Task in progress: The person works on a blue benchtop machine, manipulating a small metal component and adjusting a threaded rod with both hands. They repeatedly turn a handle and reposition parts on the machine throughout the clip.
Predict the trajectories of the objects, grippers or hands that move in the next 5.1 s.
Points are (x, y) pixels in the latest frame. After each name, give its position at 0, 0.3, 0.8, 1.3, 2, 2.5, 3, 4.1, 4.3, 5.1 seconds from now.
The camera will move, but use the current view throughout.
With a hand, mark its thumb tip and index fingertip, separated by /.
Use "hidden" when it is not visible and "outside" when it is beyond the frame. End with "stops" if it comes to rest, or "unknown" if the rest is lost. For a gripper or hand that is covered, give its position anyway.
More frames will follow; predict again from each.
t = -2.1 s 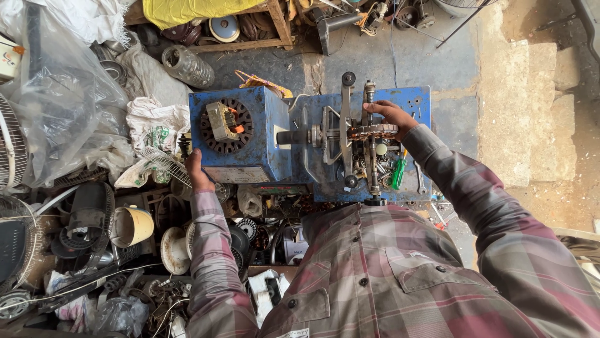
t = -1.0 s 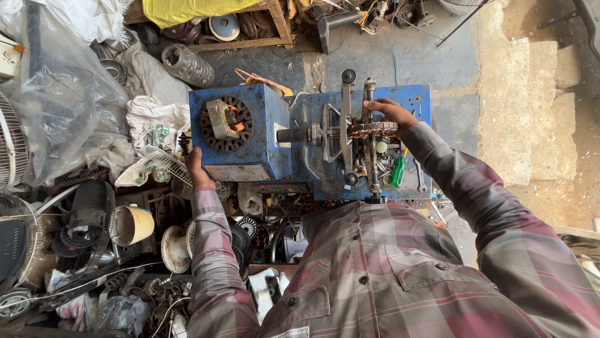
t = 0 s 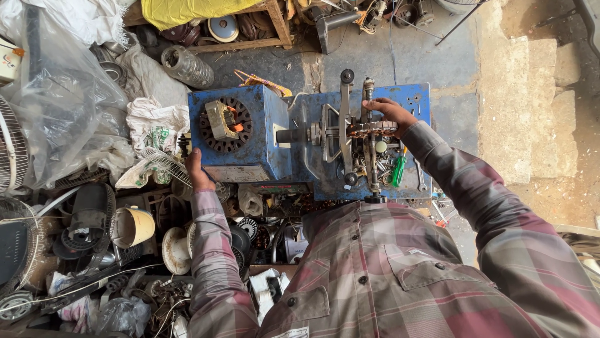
copper-wound round fan stator: (372, 128) (372, 129) (372, 128) (372, 128) (372, 128) (372, 128) (372, 127) (372, 127) (372, 128) (393, 128)
threaded rod with spring and knob: (371, 143) (371, 143) (371, 143) (371, 143) (371, 143) (371, 143) (371, 143) (371, 143) (371, 143) (391, 141)
left hand: (196, 143)/(196, 158) (195, 144)/(197, 155) (196, 144)/(198, 158) (196, 145)/(197, 158) (196, 144)/(196, 160) (196, 144)/(196, 159) (195, 144)/(196, 160) (196, 146)/(198, 159) (196, 146)/(197, 159) (199, 159)/(187, 160)
right hand: (364, 103)/(367, 103) (364, 102)/(366, 103) (364, 103)/(367, 104) (363, 103)/(366, 103) (364, 102)/(367, 102) (364, 103)/(367, 103) (364, 102)/(367, 103) (364, 103)/(367, 103) (363, 102)/(365, 102) (377, 140)/(406, 110)

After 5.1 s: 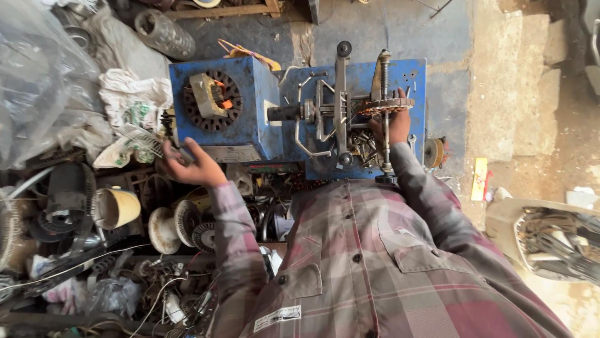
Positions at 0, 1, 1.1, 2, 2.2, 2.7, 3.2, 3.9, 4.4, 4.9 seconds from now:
copper-wound round fan stator: (387, 105) (386, 109) (385, 108) (387, 108) (385, 108) (388, 104) (388, 104) (391, 102) (386, 104) (373, 104)
left hand: (184, 137)/(171, 138) (377, 127)/(374, 130) (380, 122)/(376, 123) (384, 86)/(378, 89) (379, 135)/(380, 124) (375, 144)/(373, 143) (372, 75)/(362, 81) (380, 62)/(376, 59) (373, 42)/(371, 43) (377, 39)/(371, 38)
right hand: (370, 118)/(401, 87) (389, 122)/(399, 101) (388, 123)/(399, 100) (386, 120)/(389, 105) (388, 119)/(389, 108) (388, 123)/(391, 109) (366, 136)/(374, 115) (419, 91)/(407, 88) (388, 101)/(394, 97) (380, 103)/(374, 96)

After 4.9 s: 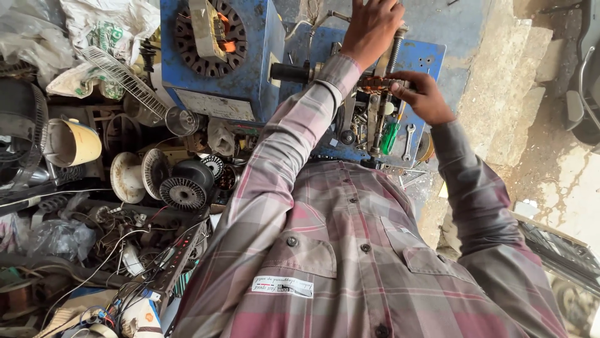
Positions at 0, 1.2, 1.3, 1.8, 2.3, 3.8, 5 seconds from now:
left hand: (406, 12)/(399, 9) (406, 23)/(403, 0) (333, 48)/(320, 19) (141, 65)/(157, 52) (151, 117)/(140, 124) (290, 125)/(289, 127) (293, 140)/(292, 136)
right hand: (391, 85)/(385, 76) (381, 84)/(378, 78) (382, 83)/(380, 76) (410, 67)/(400, 63) (416, 57)/(400, 55) (386, 45)/(386, 46) (371, 97)/(400, 74)

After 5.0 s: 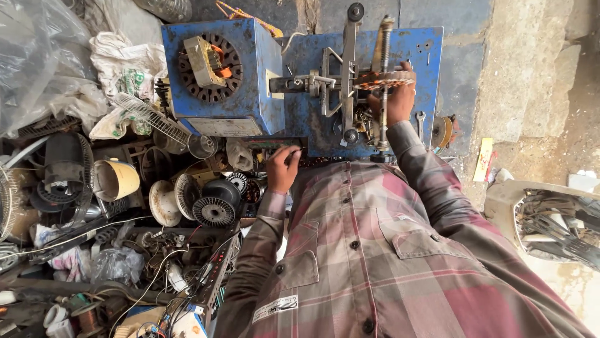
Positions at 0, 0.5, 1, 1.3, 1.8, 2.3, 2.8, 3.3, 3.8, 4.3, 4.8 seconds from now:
copper-wound round fan stator: (385, 79) (387, 74) (393, 68) (397, 59) (397, 64) stops
left hand: (299, 151)/(298, 146) (366, 94)/(365, 61) (367, 87)/(369, 76) (366, 90)/(374, 70) (371, 63)/(363, 61) (366, 48)/(360, 42) (384, 107)/(380, 102) (395, 55)/(384, 45) (397, 46)/(382, 49) (371, 125)/(374, 124) (380, 56)/(370, 55)
right hand: (371, 95)/(397, 66) (388, 85)/(402, 68) (422, 82)/(419, 70) (383, 93)/(389, 87) (395, 105)/(398, 107) (389, 115)/(392, 116) (385, 109)/(386, 111) (383, 110)/(387, 92) (384, 65)/(382, 59) (391, 73)/(396, 72) (376, 114)/(383, 102)

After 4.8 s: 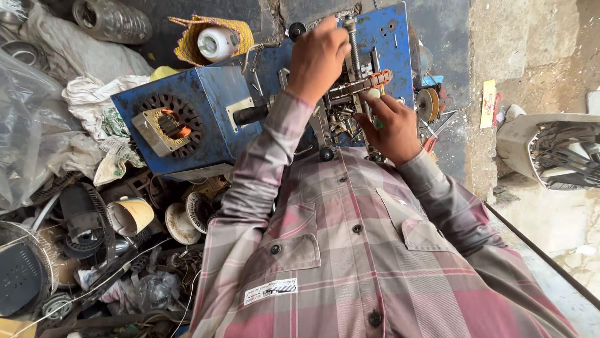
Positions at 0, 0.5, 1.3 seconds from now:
copper-wound round fan stator: (362, 84) (360, 51) (361, 68)
left hand: (354, 46)/(342, 48) (373, 114)/(369, 112) (355, 114)/(346, 117)
right hand: (361, 114)/(366, 100) (374, 78)/(368, 78) (373, 130)/(373, 113)

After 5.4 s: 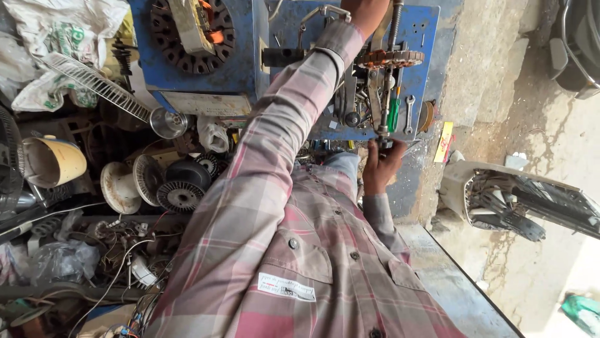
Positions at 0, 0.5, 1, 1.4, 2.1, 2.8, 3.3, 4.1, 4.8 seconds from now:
copper-wound round fan stator: (393, 59) (393, 59) (388, 61) (378, 62) (377, 58) (368, 57) (361, 54) (360, 53) (408, 30)
threaded rod with spring and knob: (389, 75) (388, 74) (392, 68) (381, 69) (376, 69) (376, 69) (376, 69) (376, 69) hidden
right hand: (381, 141)/(381, 139) (394, 136)/(368, 142) (411, 66)/(398, 45) (389, 67)/(380, 53) (401, 19)/(379, 25) (385, 9)/(371, 19) (378, 10)/(367, 17) (376, 10)/(364, 17) outside

